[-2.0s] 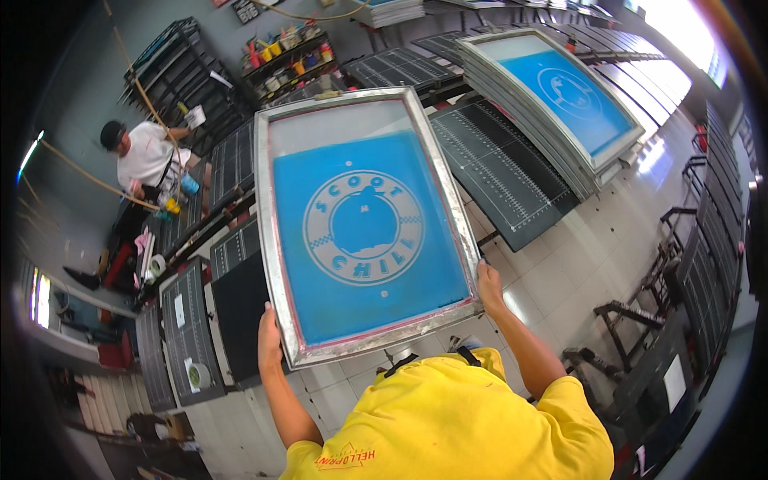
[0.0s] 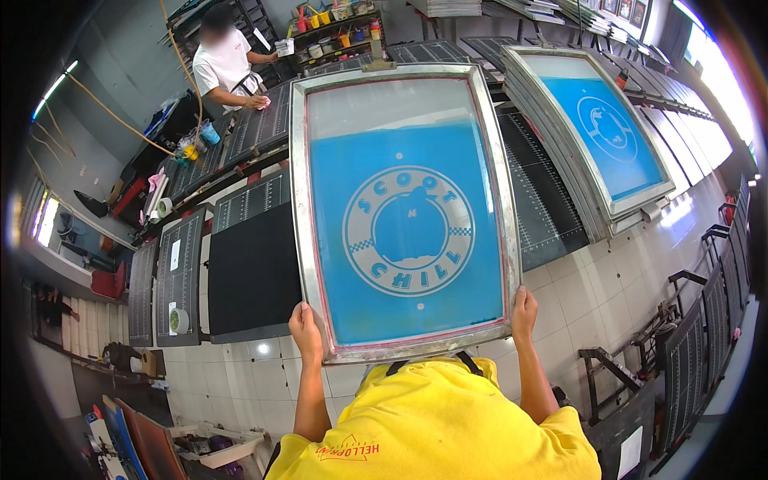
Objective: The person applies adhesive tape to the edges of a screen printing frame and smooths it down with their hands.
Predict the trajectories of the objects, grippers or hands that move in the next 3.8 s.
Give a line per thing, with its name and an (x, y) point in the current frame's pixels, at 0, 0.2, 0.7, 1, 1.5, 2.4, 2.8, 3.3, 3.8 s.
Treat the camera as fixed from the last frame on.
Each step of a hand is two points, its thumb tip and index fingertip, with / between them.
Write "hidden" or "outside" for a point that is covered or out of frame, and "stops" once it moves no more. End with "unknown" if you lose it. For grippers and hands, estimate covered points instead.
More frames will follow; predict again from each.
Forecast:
blue printing screen with SCOOT CHILL logo: (406, 209) (405, 210) (418, 206) (466, 187) (608, 302) (660, 386) (684, 367) (696, 350) (694, 350)
left hand: (304, 304)/(313, 314) (304, 305)/(313, 313) (298, 293)/(306, 289) (321, 259)/(306, 243) (448, 202)/(457, 203) (618, 319)/(613, 321) (653, 313)/(648, 316) (671, 307)/(665, 311) (668, 316)/(661, 319)
right hand: (523, 287)/(515, 299) (522, 287)/(515, 300) (513, 291)/(509, 292) (535, 312)/(528, 309) (533, 432)/(527, 425) (601, 471)/(586, 475) (639, 458)/(624, 461) (664, 443)/(648, 450) (669, 434)/(656, 443)

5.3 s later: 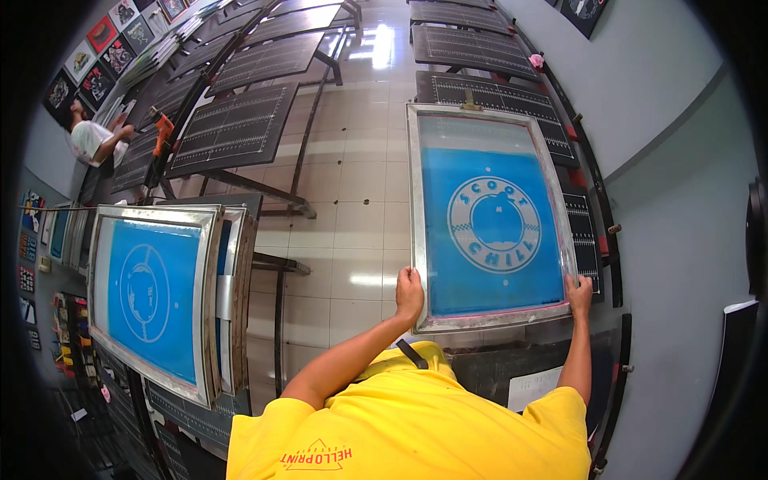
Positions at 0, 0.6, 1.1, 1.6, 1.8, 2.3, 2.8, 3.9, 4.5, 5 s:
blue printing screen with ring design: (143, 294) (143, 294) (143, 294) (139, 302) (140, 300) (131, 302) (107, 273) outside outside outside
left hand: (413, 269)/(412, 268) (412, 273)/(401, 263) (172, 377)/(169, 370) (187, 377)/(170, 384) (189, 375)/(169, 384) (181, 386)/(161, 390) (187, 400)/(153, 404) (209, 168)/(152, 127) (192, 190)/(142, 158) (160, 212)/(119, 190)
right hand: (568, 276)/(577, 278) (576, 250)/(583, 248) (316, 220)/(312, 210) (196, 213)/(197, 191) (195, 209)/(199, 189) (187, 208)/(189, 190) (220, 160)/(224, 138) (553, 114)/(573, 107) (516, 106)/(540, 94) (483, 97)/(512, 80)

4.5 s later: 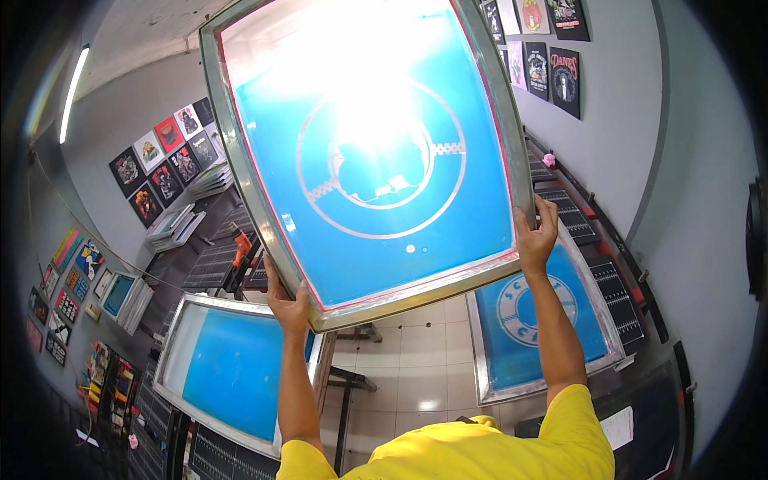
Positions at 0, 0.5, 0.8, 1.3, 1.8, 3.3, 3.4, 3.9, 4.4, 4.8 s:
blue printing screen with ring design: (374, 140) (345, 154) (338, 158) (335, 145) (323, 90) (329, 72) stops
left hand: (304, 283)/(267, 252) (279, 293)/(244, 269) (271, 296)/(240, 276) (263, 288)/(234, 268) (232, 233)/(209, 211) (201, 171)/(179, 150) stops
right hand: (517, 210)/(531, 195) (494, 210)/(509, 193) (492, 215)/(506, 198) (491, 202)/(506, 185) (489, 138)/(504, 125) (519, 77)/(538, 69) stops

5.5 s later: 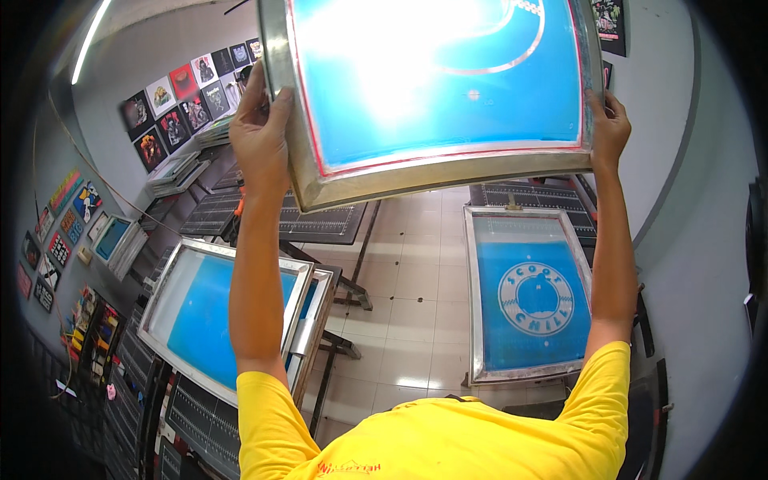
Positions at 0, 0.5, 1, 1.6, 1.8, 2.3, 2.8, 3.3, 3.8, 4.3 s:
blue printing screen with ring design: (432, 30) (486, 109) (528, 248) (532, 289) (530, 291) (532, 290) (533, 287) (526, 281) stops
left hand: (289, 89)/(266, 64) (355, 133)/(332, 104) (458, 310)/(437, 282) (476, 341)/(461, 319) (480, 339)/(462, 317) (483, 338)/(465, 315) (438, 332)/(429, 312) (227, 390)/(211, 390) (239, 390)/(219, 393) (240, 389)/(216, 392)
right hand: (589, 92)/(601, 91) (614, 145)/(622, 140) (607, 297)/(617, 289) (604, 328)/(611, 321) (605, 325)/(610, 319) (606, 323)/(615, 318) (597, 283)/(600, 277) (348, 259)/(345, 251) (283, 262)/(291, 250) (283, 260)/(293, 252)

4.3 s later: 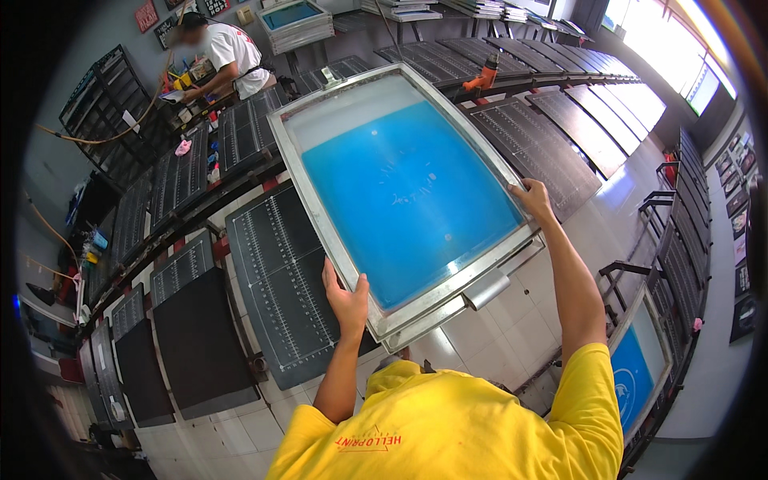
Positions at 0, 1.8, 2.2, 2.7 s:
left hand: (362, 277)/(327, 257) (646, 274)/(663, 216) (670, 284)/(694, 225) (717, 275)/(743, 209)
right hand: (509, 188)/(518, 185) (698, 392)/(701, 393) (705, 395)/(708, 393) unknown

